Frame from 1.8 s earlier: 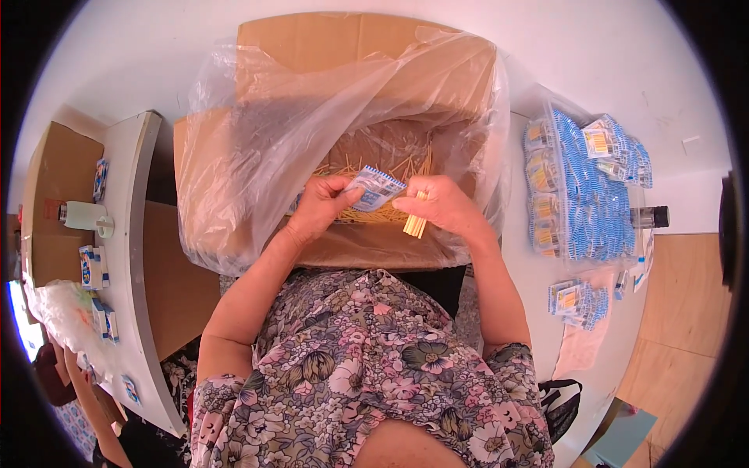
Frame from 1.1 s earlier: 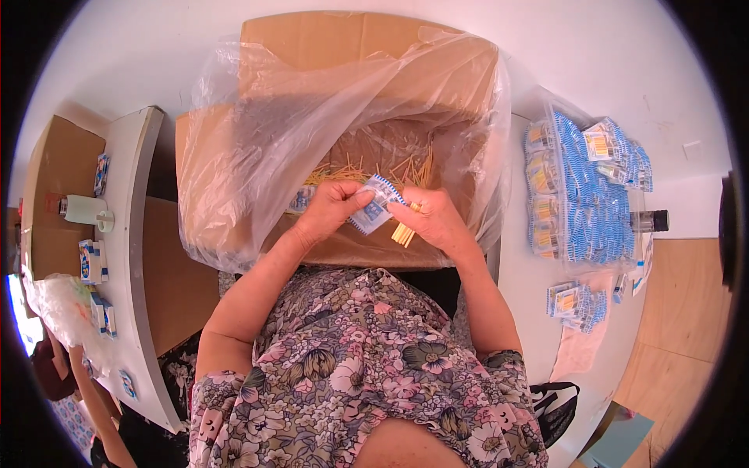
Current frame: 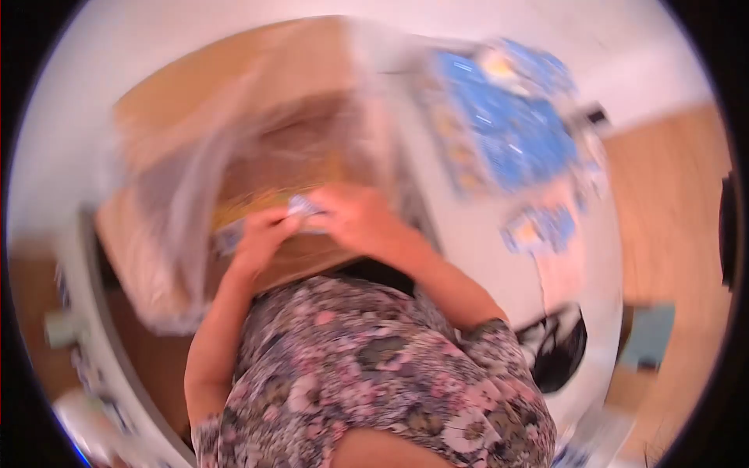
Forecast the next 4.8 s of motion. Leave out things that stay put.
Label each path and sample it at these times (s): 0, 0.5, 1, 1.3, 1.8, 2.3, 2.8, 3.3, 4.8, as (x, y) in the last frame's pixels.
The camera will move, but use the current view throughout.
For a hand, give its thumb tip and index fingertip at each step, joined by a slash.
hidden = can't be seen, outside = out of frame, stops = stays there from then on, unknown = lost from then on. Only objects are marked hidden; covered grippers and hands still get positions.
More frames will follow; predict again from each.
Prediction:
small blue and white packet: (304, 209) (520, 233) (517, 237) (517, 242) hidden hidden hidden hidden hidden
stack of filled blue and white packets: (540, 229) (540, 229) (536, 229) (535, 230) (528, 239) (526, 252) (509, 241) (507, 247) (482, 63)
left hand: (297, 222)/(299, 220) (484, 257)/(495, 234) (505, 239)/(522, 203) (503, 242)/(523, 207) (510, 249)/(532, 209) (506, 262)/(528, 220) (498, 257)/(518, 215) (494, 266)/(514, 213) (286, 244)/(282, 221)
right hand: (314, 217)/(316, 201) (531, 234)/(534, 229) (569, 220)/(569, 221) (563, 221)/(560, 225) (551, 230)/(547, 223) (520, 265)/(550, 226) (498, 268)/(525, 226) (501, 264)/(519, 239) (476, 61)/(484, 44)

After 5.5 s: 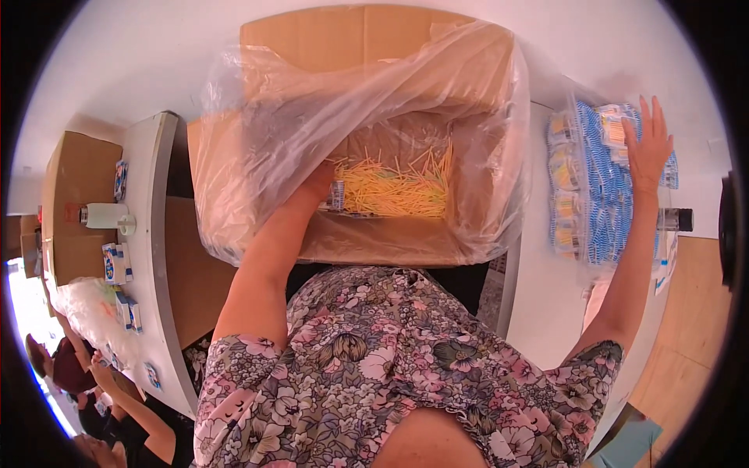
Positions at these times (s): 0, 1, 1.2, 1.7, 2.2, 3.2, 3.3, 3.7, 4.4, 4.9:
small blue and white packet: hidden (367, 159) (372, 167) (357, 183) (345, 195) (348, 162) (346, 161) (360, 171) (393, 209) (412, 224)
bundle of yellow sticks: hidden hidden hidden hidden hidden (410, 171) (411, 164) (408, 147) (398, 165) (409, 179)
left hand: (323, 184)/(323, 173) (364, 158)/(360, 147) (363, 161)/(359, 146) (339, 168)/(342, 150) (334, 175)/(338, 158) (340, 157)/(341, 148) (332, 150)/(331, 139) (347, 156)/(346, 143) (388, 207)/(394, 205) (411, 219)/(416, 218)
right hand: (627, 119)/(641, 98) (369, 161)/(371, 160) (409, 171)/(412, 171) (397, 207)/(400, 207) (404, 206)/(406, 201) (397, 178)/(398, 184) (398, 168)/(399, 174) (398, 117)/(398, 120) (400, 146)/(380, 158) (402, 172)/(390, 160)

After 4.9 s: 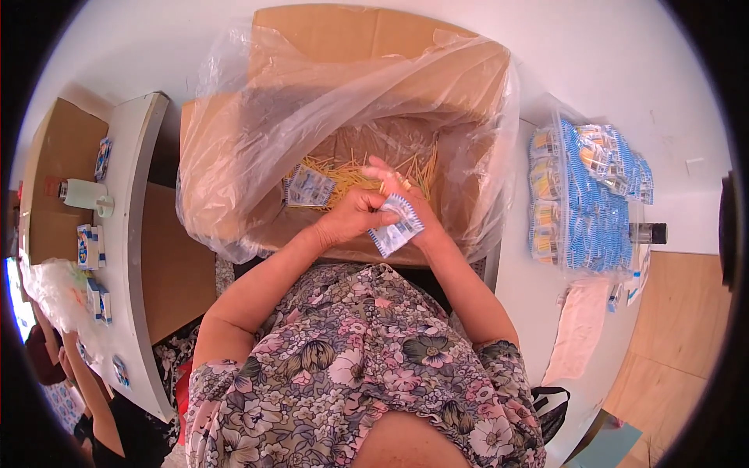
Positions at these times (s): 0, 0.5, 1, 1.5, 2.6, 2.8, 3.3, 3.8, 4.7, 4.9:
small blue and white packet: (394, 226) (395, 223) (373, 204) (368, 208) (377, 203) (396, 214) (592, 314) (583, 315) stops
bundle of yellow sticks: (396, 181) (385, 180) (401, 227) (414, 203) hidden hidden hidden hidden hidden hidden
left hand: (396, 220)/(400, 219) (396, 213)/(397, 210) (366, 201)/(370, 203) (364, 206)/(368, 204) (370, 213)/(376, 211) (385, 228)/(387, 228) (291, 190)/(298, 176) (303, 192)/(309, 164) (345, 163)/(346, 151) (337, 151)/(333, 133)
right hand: (391, 173)/(377, 162) (376, 174)/(392, 180) (393, 208)/(398, 205) (398, 177)/(414, 192) (377, 207)/(389, 179) (395, 220)/(408, 195) (603, 313)/(608, 309) (609, 291)/(619, 287) (404, 186)/(403, 182) (389, 202)/(389, 200)

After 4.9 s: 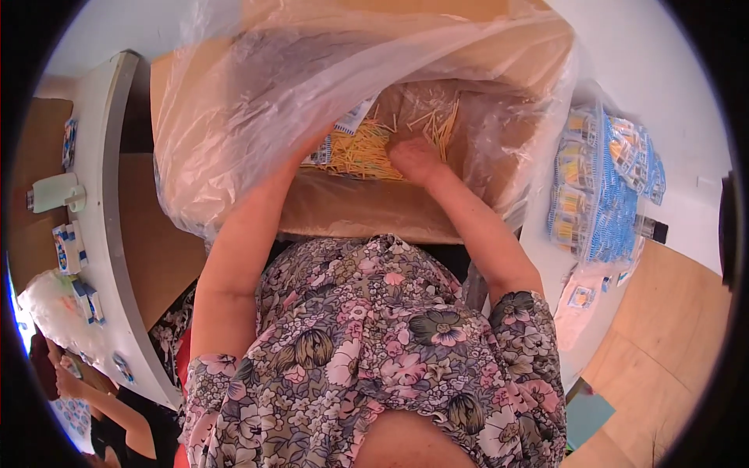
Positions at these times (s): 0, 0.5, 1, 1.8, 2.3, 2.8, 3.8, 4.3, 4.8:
small blue and white packet: (355, 113) (350, 121) (349, 119) (348, 117) hidden hidden (417, 179) (405, 184) (399, 178)
bundle of yellow sticks: hidden hidden (398, 114) (424, 100) (415, 107) (406, 115) (429, 125) (401, 148) (394, 143)
left hand: (348, 105)/(343, 83) (336, 94)/(354, 79) (326, 118)/(326, 99) (322, 106)/(313, 94) unknown
right hand: (400, 160)/(398, 157) (397, 155)/(395, 150) (399, 100)/(390, 107) (435, 75)/(433, 69) (406, 147)/(403, 139) (396, 113)/(389, 114) (421, 122)/(404, 113) (412, 162)/(410, 139) (412, 146)/(413, 148)

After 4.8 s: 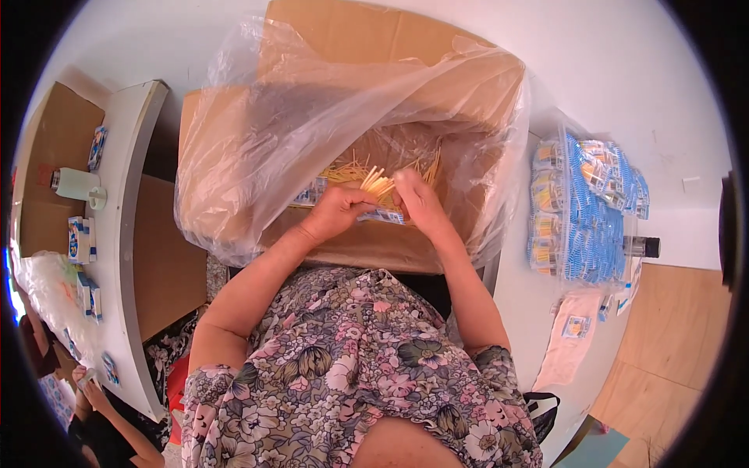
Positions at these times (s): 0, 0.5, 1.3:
small blue and white packet: (382, 214) (379, 199) (385, 214)
bundle of yellow sticks: (377, 184) (398, 233) (403, 196)
left hand: (369, 209)/(372, 203) (374, 199)/(379, 200) (377, 221)/(382, 217)
right hand: (392, 185)/(394, 188) (394, 217)/(399, 217) (392, 181)/(404, 190)

